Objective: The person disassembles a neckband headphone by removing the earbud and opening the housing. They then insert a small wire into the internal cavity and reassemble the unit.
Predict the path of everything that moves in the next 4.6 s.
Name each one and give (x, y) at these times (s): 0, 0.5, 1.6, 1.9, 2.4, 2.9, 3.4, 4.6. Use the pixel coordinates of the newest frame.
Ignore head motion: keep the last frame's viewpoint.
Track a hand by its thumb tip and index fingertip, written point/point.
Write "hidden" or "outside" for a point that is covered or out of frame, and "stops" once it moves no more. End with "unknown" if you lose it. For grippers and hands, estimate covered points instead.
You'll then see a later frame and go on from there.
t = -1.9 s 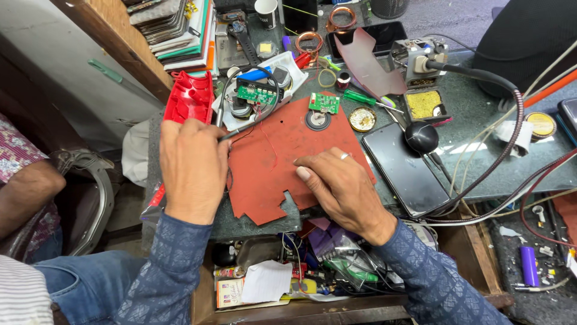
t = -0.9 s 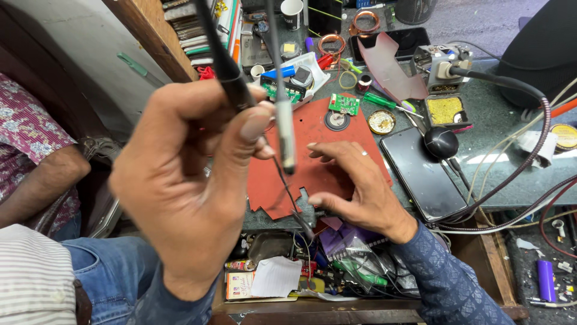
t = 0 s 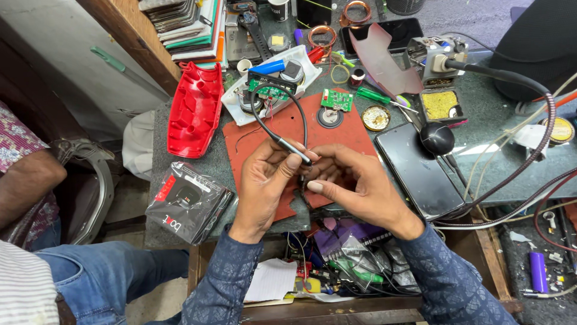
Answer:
left hand: (297, 158)/(301, 151) (297, 158)/(304, 148) (298, 158)/(308, 145) (298, 158)/(308, 146) (298, 159)/(302, 151) (284, 153)/(293, 148) (298, 162)/(303, 152) (304, 160)/(309, 160)
right hand: (315, 187)/(309, 156) (309, 197)/(344, 123) (303, 204)/(329, 135) (300, 200)/(327, 134) (322, 171)/(327, 166) (327, 169)/(312, 148) (317, 182)/(321, 168) (334, 135)/(329, 128)

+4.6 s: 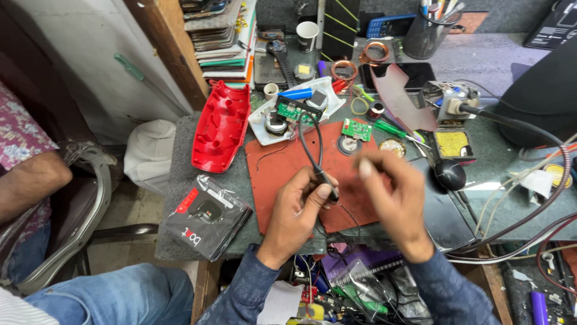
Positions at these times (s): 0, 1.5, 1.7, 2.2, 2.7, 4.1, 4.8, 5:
black and silver neckband headphone: (320, 173) (324, 164) (325, 165) (325, 166) (321, 167) (314, 182) (316, 189) (318, 188)
right hand: (361, 166)/(355, 158) (316, 0)/outside (312, 1)/outside outside/(321, 7) (302, 28)/outside (345, 207)/(350, 203) (350, 213)/(355, 207) (352, 212)/(357, 204)

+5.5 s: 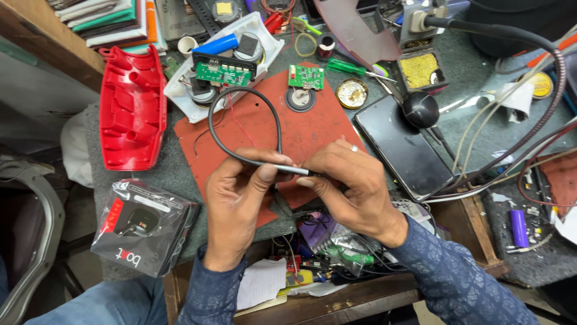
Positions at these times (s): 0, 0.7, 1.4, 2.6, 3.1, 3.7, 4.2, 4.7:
black and silver neckband headphone: (275, 167) (276, 157) (265, 168) (267, 173) (245, 149) (279, 179) (273, 179) (262, 177)
black boAt product box: (144, 227) (144, 227) (147, 220) (204, 183) (331, 207) outside (550, 255) hidden
left hand: (274, 170)/(281, 162) (259, 185)/(259, 184) (182, 241)/(60, 205) (169, 219)/(204, 171) (358, 269)/(314, 153) outside (522, 277)/(549, 217) (517, 275)/(537, 246)
right hand: (302, 180)/(311, 174) (317, 159)/(313, 156) (303, 165)/(298, 157) (298, 175)/(296, 164) (303, 190)/(300, 174) (297, 198)/(298, 176) (300, 202)/(300, 178) (293, 183)/(290, 171)

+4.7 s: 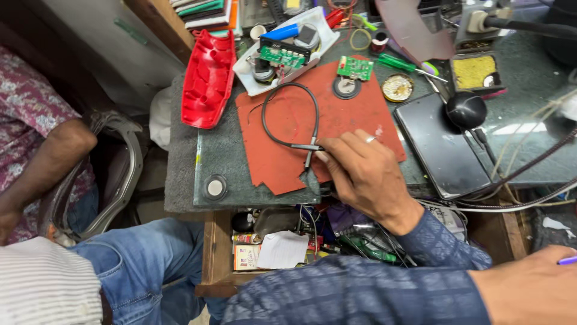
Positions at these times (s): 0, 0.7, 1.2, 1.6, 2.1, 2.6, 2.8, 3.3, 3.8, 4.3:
black and silver neckband headphone: (296, 146) (290, 146) (290, 146) (306, 146) (309, 143) (301, 189) (304, 192) (311, 197) (307, 184) (301, 134)
small round black speaker disc: (215, 187) (215, 187) (240, 167) (345, 59) (353, 44) stops
purple cylindrical battery: (567, 261) outside stops
left hand: (559, 312)/outside (222, 193)/(203, 170) (243, 172)/(233, 149) (338, 52)/(341, 37) (335, 77)/(338, 63) (284, 154)/(311, 133) (308, 172)/(315, 153) (253, 146)/(275, 118) (266, 154)/(275, 132) (300, 148)/(301, 133)
right hand: (322, 157)/(321, 146) (322, 151)/(318, 140) (321, 154)/(319, 143) (322, 154)/(322, 142) (329, 150)/(328, 140) (326, 180)/(313, 169) (334, 185)/(314, 176) (335, 190)/(323, 182) (336, 155)/(327, 149) (340, 143)/(341, 126)

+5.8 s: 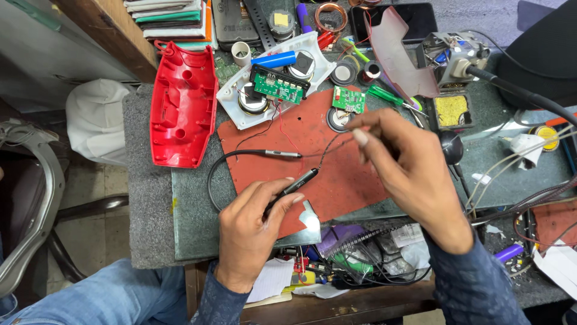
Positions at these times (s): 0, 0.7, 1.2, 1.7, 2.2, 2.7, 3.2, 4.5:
black and silver neckband headphone: (290, 188) (303, 182) (304, 182) (283, 155) (285, 156) (290, 166) stops
thin metal blade: hidden hidden hidden hidden (254, 8) (335, 178) (324, 182) (320, 178)
left hand: (297, 197)/(288, 181) (302, 200)/(301, 186) (304, 192)/(303, 177) (302, 194)/(301, 177) (305, 196)/(301, 179) (310, 195)/(304, 184) stops
right hand: (359, 142)/(351, 131) (347, 181)/(318, 161) (334, 161)/(333, 147) unknown

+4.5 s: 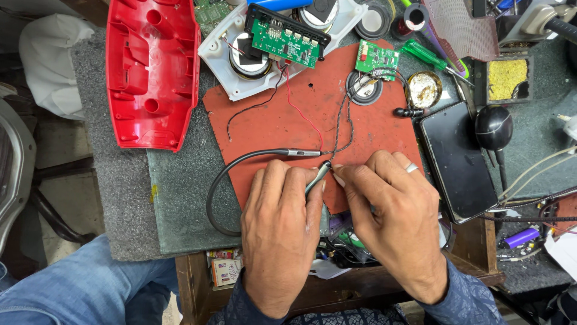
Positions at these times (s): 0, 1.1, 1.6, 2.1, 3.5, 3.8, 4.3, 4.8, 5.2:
black and silver neckband headphone: (293, 153) (288, 154) (289, 155) (289, 155) (286, 162) (289, 160) (290, 160) (290, 162) (319, 193)
thin metal blade: (333, 170) hidden (332, 168) (330, 166) (341, 171) (337, 170) (335, 171) (391, 161) hidden
left hand: (322, 186)/(311, 178) (321, 193)/(311, 182) (325, 191)/(311, 184) (323, 192)/(310, 185) (312, 195)/(311, 180) (312, 191)/(314, 178) (314, 192)/(312, 177) (310, 197)/(313, 183) (305, 195)/(316, 181)
right hand: (343, 180)/(341, 170) (339, 188)/(332, 172) (342, 177)/(344, 169) (347, 174)/(346, 165) (351, 179)/(352, 171) (350, 179)/(351, 170) (342, 183)/(344, 179) (382, 166)/(392, 152) (348, 195)/(346, 180)

